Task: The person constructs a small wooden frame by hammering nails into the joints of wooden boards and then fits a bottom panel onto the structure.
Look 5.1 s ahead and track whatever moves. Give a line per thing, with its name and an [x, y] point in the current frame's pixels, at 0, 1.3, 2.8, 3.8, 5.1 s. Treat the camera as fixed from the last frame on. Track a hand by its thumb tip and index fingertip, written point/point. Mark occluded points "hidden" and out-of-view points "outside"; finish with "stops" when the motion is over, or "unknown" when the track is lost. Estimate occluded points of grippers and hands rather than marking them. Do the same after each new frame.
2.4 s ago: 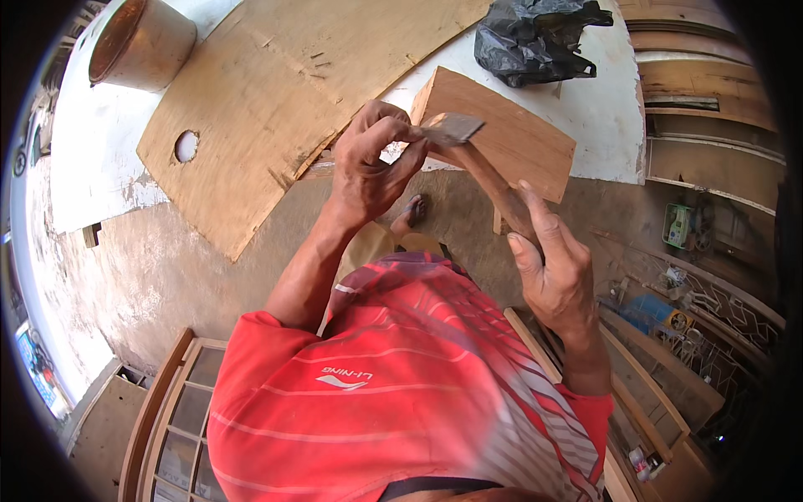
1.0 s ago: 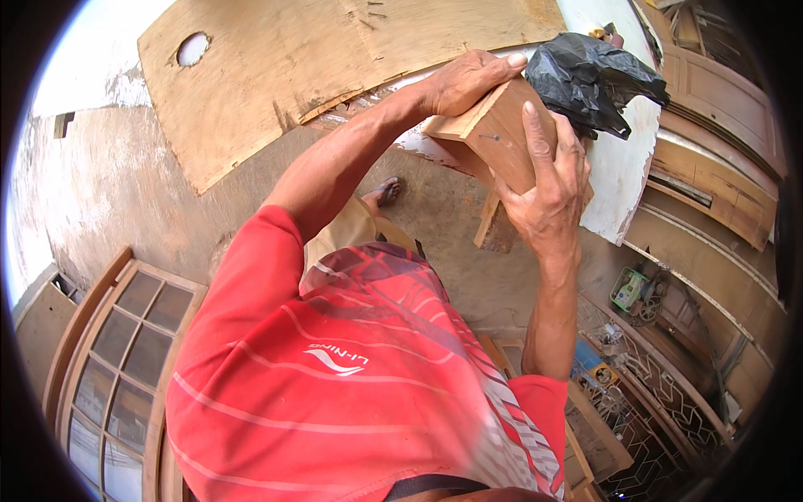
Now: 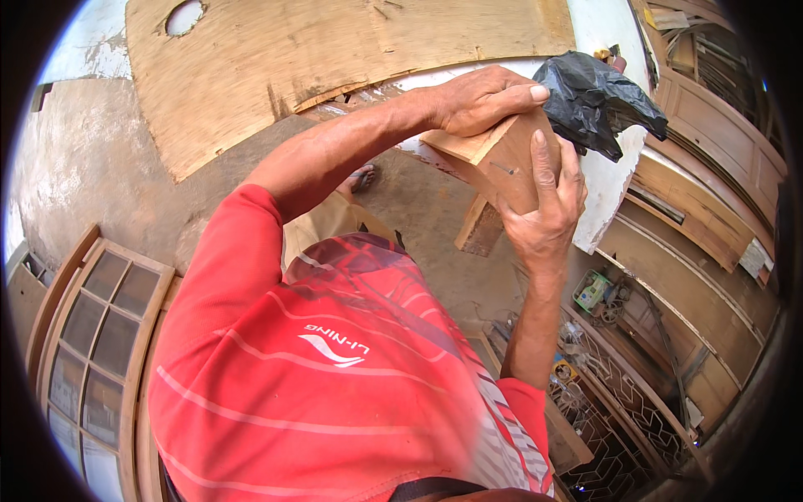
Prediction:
left hand: [546, 93]/[520, 120] [538, 110]/[508, 127] [529, 105]/[495, 122] [527, 103]/[491, 117] [521, 95]/[481, 109]
right hand: [504, 193]/[535, 131] [502, 189]/[533, 131] [482, 198]/[530, 134] stops

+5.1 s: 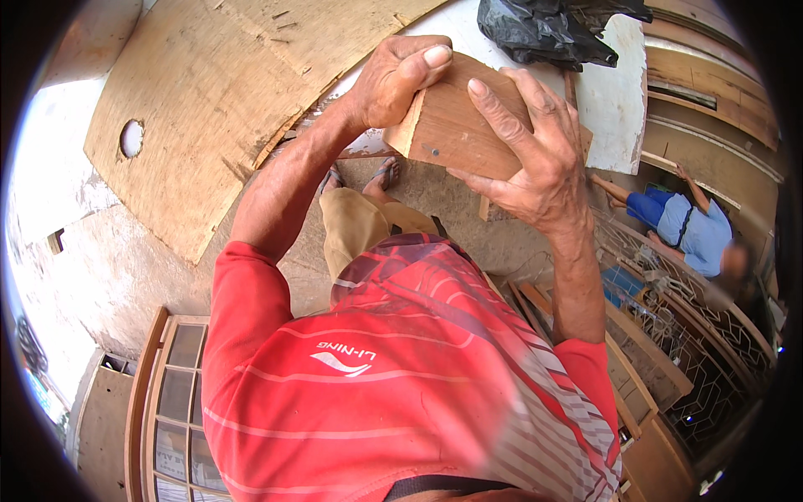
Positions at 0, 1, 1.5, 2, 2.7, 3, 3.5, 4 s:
wooden-handled hammer: [571, 90] [573, 109] [667, 215] [477, 75] [469, 81] [460, 61] [546, 241] [533, 222]
small wooden box frame: [477, 125] [493, 129] [486, 128] [485, 120] [490, 118] [492, 117] [484, 123] [487, 128]
left hand: [444, 46]/[419, 79] [443, 50]/[411, 79] [450, 44]/[422, 74] [454, 47]/[425, 70] [444, 39]/[427, 71] [446, 41]/[442, 68] [437, 39]/[415, 66] [438, 41]/[415, 65]
right hand: [473, 172]/[471, 89] [573, 148]/[588, 135] [622, 208]/[623, 200] [443, 149]/[463, 137] [438, 142]/[454, 129] [443, 145]/[463, 128] [515, 291]/[534, 256] [530, 283]/[546, 245]

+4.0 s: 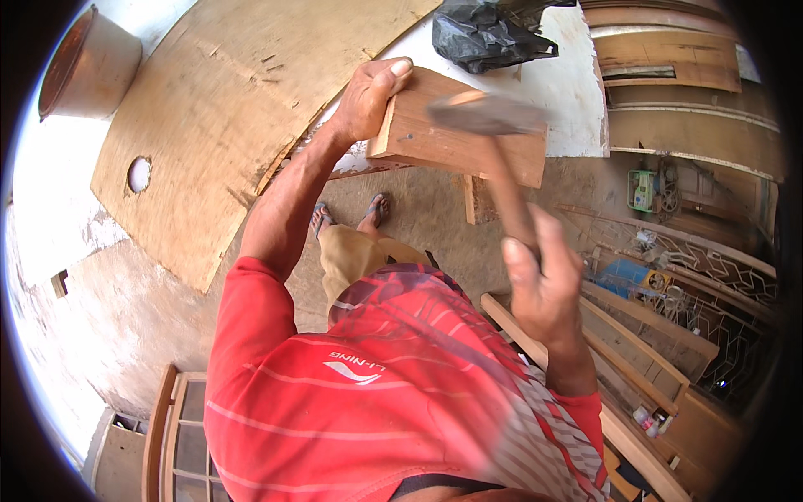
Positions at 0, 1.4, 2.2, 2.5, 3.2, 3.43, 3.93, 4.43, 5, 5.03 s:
wooden-handled hammer: [507, 188] [433, 89] [409, 102] [437, 116] [458, 199] [461, 197] [469, 200] [663, 329] [463, 194] [483, 206]
left hand: [401, 62]/[386, 87] [417, 61]/[414, 85] [420, 63]/[414, 88] [401, 68]/[399, 85] [397, 63]/[382, 88] stops
right hand: [518, 243]/[524, 207] [412, 160]/[441, 136] [404, 163]/[431, 138] [420, 177]/[449, 165] [445, 246]/[440, 248] [449, 245]/[440, 247] [462, 257]/[465, 235] [552, 317]/[570, 250] [461, 258]/[483, 214] [481, 270]/[501, 222]

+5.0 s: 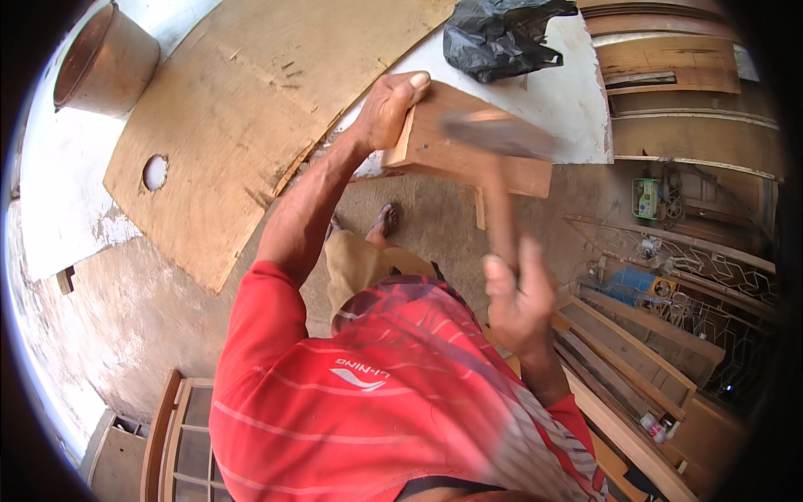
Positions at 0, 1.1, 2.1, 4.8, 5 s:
wooden-handled hammer: [498, 203] [631, 230] [492, 204] [544, 135] [544, 135]
small wooden box frame: [467, 141] [465, 135] [463, 144] [442, 120] [443, 115]
left hand: [420, 69]/[404, 94] [424, 71]/[411, 95] [429, 70]/[414, 97] [452, 117]/[400, 36] [448, 125]/[435, 32]
right hand: [496, 264]/[515, 219] [540, 284]/[538, 255] [490, 245]/[514, 232] [465, 86]/[477, 59] [457, 93]/[465, 63]

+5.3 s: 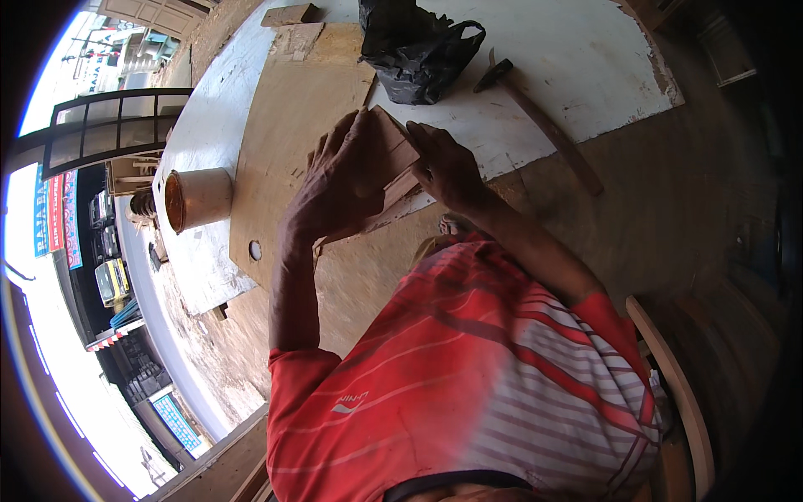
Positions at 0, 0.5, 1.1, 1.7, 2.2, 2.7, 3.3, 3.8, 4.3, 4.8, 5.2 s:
wooden-handled hammer: [540, 119] [540, 119] [540, 119] [540, 119] [540, 119] [540, 119] hidden hidden [530, 109] [544, 87] [484, 125]
small wooden box frame: [374, 173] [379, 172] [376, 178] [361, 169] [355, 175] [358, 177] [349, 183] stops
small metal nail: hidden hidden hidden hidden hidden hidden [409, 129] [372, 149] hidden hidden hidden
left hand: [380, 192]/[364, 112] [427, 166]/[370, 105] [419, 157]/[371, 102] [413, 174]/[356, 116] [390, 180]/[347, 126] [387, 180]/[346, 127] [414, 149]/[401, 125] [386, 149]/[382, 140] [392, 150]/[387, 139] [395, 148]/[391, 140] [400, 150]/[394, 141]
right hand: [415, 159]/[411, 121] [409, 171]/[407, 134] [410, 172]/[407, 134] [400, 35]/[400, 31] [403, 60]/[399, 49] [422, 45]/[419, 39] [430, 122]/[425, 106] [461, 144]/[459, 118] [549, 145]/[558, 126] [553, 153]/[547, 140] [522, 182]/[518, 142]

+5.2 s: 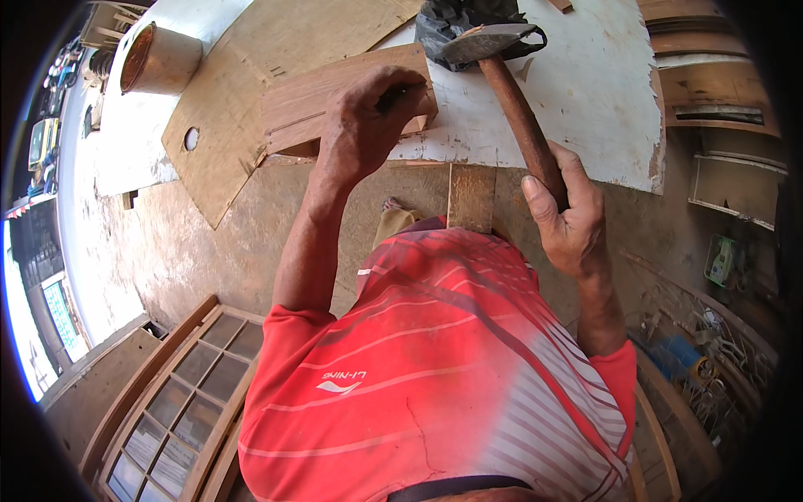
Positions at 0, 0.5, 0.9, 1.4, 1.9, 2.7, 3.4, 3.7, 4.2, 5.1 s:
wooden-handled hammer: [519, 115] [510, 125] [505, 125] [517, 117] [491, 153] [478, 156] [492, 152] [472, 155] [470, 156] [463, 148]
left hand: [417, 94]/[415, 83] [426, 101]/[422, 90] [425, 101]/[423, 94] [424, 115]/[412, 79] [423, 124]/[386, 42] [421, 118]/[392, 42] [415, 120]/[388, 45] [415, 121]/[388, 46] [414, 120]/[388, 45] [417, 113]/[391, 41]
right hand: [530, 182]/[538, 146] [529, 193]/[538, 141] [530, 194]/[538, 140] [527, 177]/[537, 140] [502, 192]/[486, 185] [485, 190]/[472, 197] [499, 185]/[480, 192] [481, 188]/[462, 196] [480, 189]/[466, 201] [463, 184]/[450, 194]

